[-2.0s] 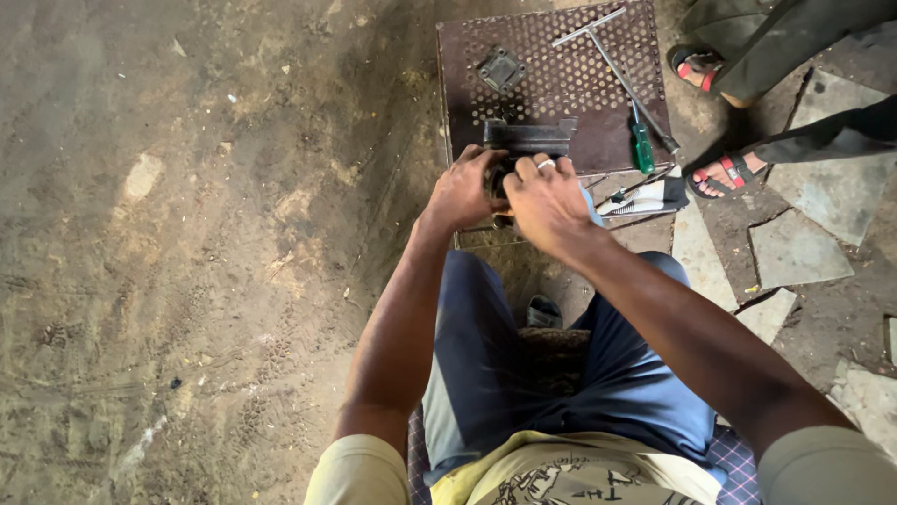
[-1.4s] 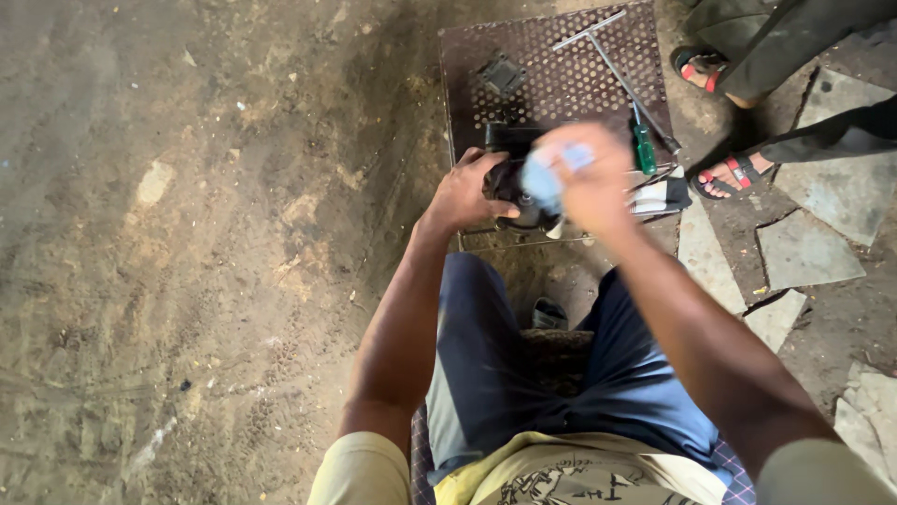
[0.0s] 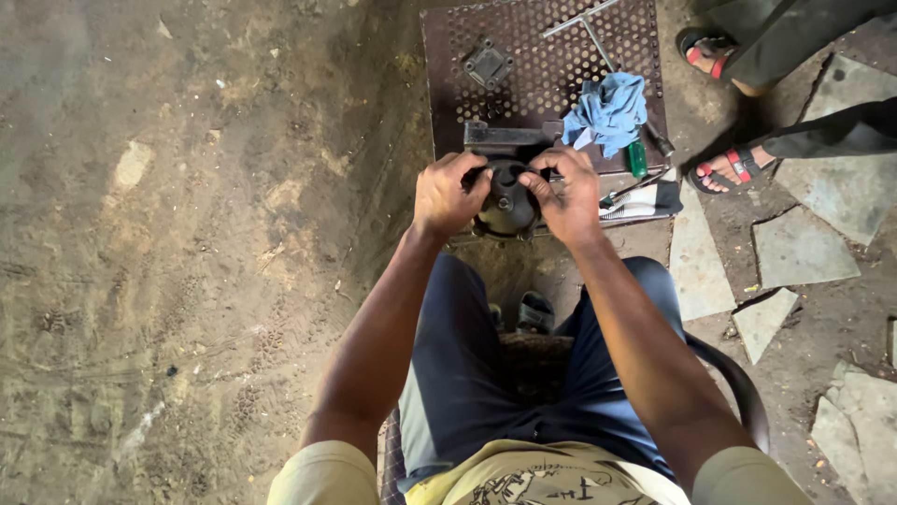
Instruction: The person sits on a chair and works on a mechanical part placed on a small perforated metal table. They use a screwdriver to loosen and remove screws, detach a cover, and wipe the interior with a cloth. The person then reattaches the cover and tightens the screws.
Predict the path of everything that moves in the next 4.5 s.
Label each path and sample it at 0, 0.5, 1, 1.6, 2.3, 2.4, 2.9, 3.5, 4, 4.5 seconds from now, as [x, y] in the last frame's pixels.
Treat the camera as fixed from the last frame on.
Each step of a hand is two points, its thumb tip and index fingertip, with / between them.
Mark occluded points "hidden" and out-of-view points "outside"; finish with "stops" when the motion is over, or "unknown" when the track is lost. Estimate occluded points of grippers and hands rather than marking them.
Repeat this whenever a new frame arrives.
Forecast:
right hand: [520, 178]/[535, 163] [526, 176]/[530, 161] [522, 185]/[535, 162] [529, 188]/[539, 148] [504, 243]/[510, 185] [505, 243]/[511, 187] [509, 244]/[532, 161] [511, 242]/[533, 164] [508, 239]/[533, 159] [511, 234]/[534, 154]

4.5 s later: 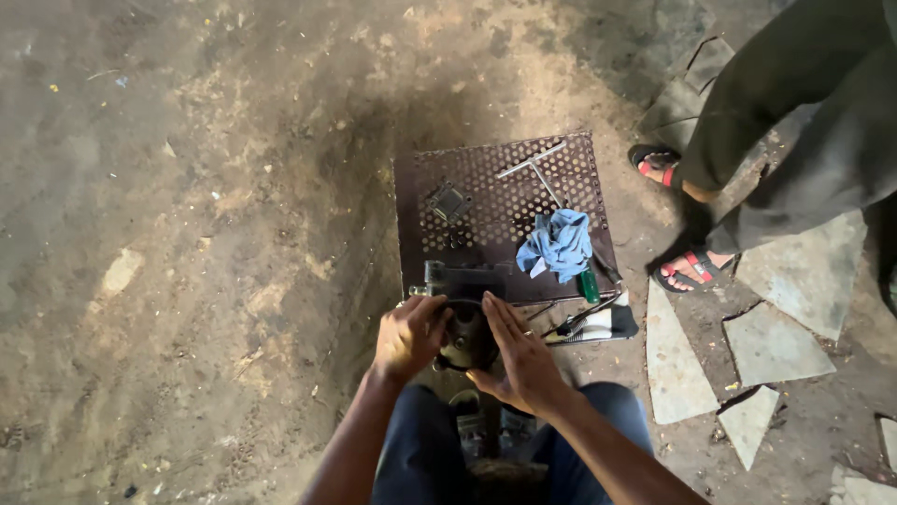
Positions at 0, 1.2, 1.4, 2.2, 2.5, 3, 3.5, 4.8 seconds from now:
left hand: [448, 312]/[442, 300] [379, 370]/[363, 335] [410, 330]/[396, 297] [447, 304]/[437, 281] [432, 353]/[420, 335] [438, 289]/[431, 279] [462, 282]/[459, 267] [459, 281]/[456, 266]
right hand: [473, 375]/[491, 300] [707, 488]/[759, 473] outside [681, 492]/[702, 485] [713, 443]/[731, 436] [512, 285]/[517, 267] [498, 290]/[502, 272] [501, 285]/[507, 266]

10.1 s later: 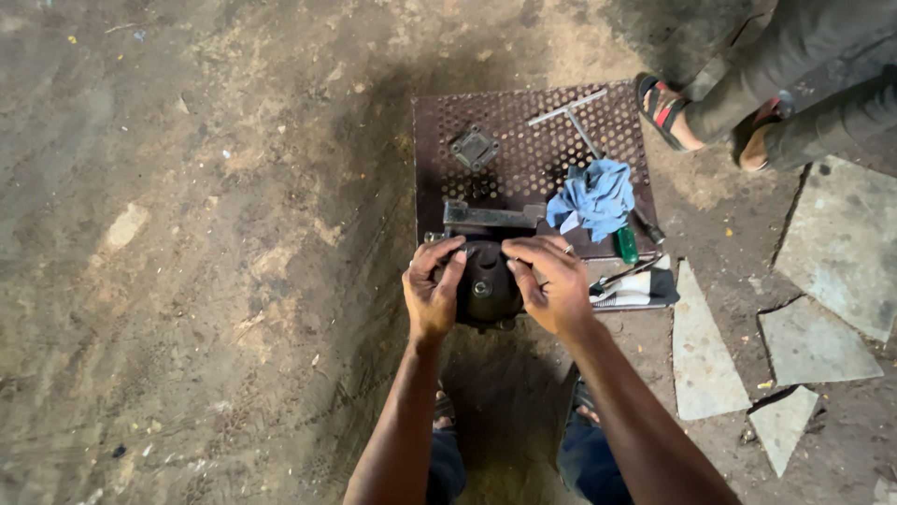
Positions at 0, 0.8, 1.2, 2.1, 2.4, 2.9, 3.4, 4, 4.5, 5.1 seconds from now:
short dark bolt: [512, 257] [542, 235] [539, 233] [537, 239] stops
right hand: [513, 261]/[509, 245] [548, 239]/[547, 227] [541, 243]/[542, 227] [540, 246]/[539, 231] stops

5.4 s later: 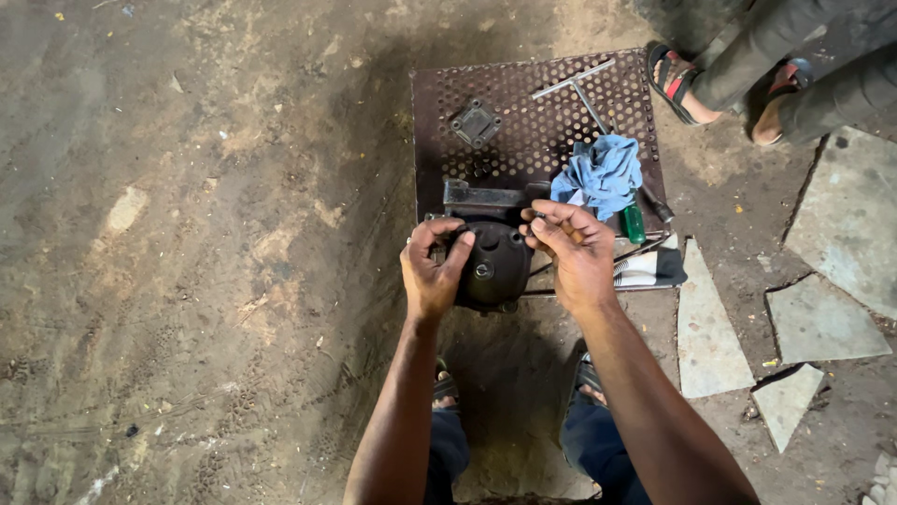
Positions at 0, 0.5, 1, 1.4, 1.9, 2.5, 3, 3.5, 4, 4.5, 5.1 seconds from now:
short dark bolt: [537, 215] [535, 213] [540, 214] [537, 216] [540, 212] [525, 226] [521, 231] [521, 233] [576, 206] [579, 148] [561, 158]
short dark bolt: [464, 230] [463, 229] [465, 227] [460, 230] [454, 216] [493, 220] [503, 223] [513, 226] [582, 199] [586, 146] [566, 156]
left hand: [465, 238]/[458, 223] [467, 238]/[458, 215] [468, 235]/[460, 219] [471, 233]/[459, 220] [461, 223]/[449, 214] [481, 233]/[483, 210] [490, 237]/[491, 212] [498, 240]/[500, 208] [451, 227]/[451, 214] [437, 236]/[436, 221] [438, 237]/[437, 220]
right hand: [539, 224]/[538, 208] [541, 221]/[541, 205] [544, 222]/[544, 205] [545, 222]/[544, 206] [542, 223]/[541, 204] [528, 240]/[523, 217] [518, 248]/[516, 227] [507, 253]/[511, 226] [583, 209]/[587, 194] [568, 147]/[572, 129] [549, 163]/[542, 145]

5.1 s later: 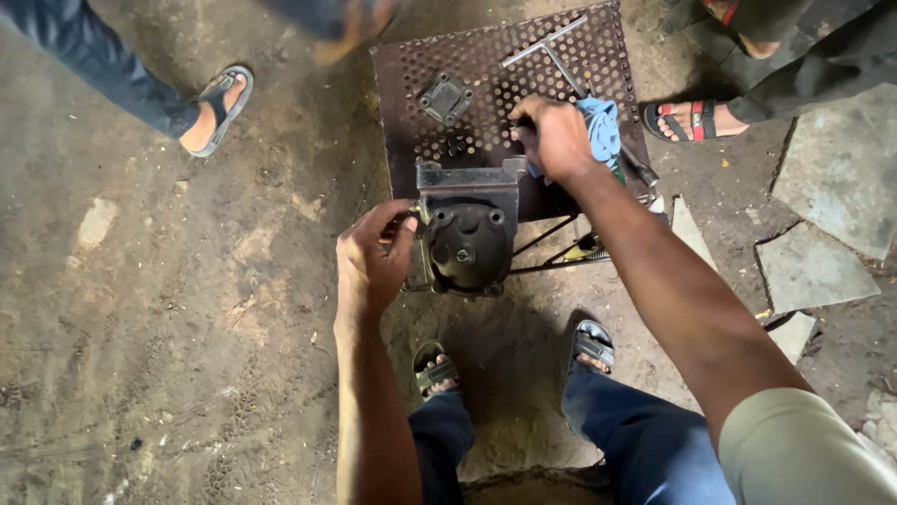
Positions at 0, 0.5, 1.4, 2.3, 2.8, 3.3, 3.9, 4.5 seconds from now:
short dark bolt: [526, 125] [546, 116] stops
left hand: [410, 221]/[407, 204] [408, 220]/[404, 203] [429, 226]/[423, 215] [449, 247]/[436, 267] [447, 246]/[439, 263] [451, 252]/[441, 247] [465, 259]/[443, 256] [458, 263]/[450, 250]
right hand: [522, 133]/[512, 114] [538, 117]/[539, 102] [511, 168]/[507, 151] [486, 268]/[504, 264] [484, 269]/[492, 253] [488, 271]/[494, 257] stops

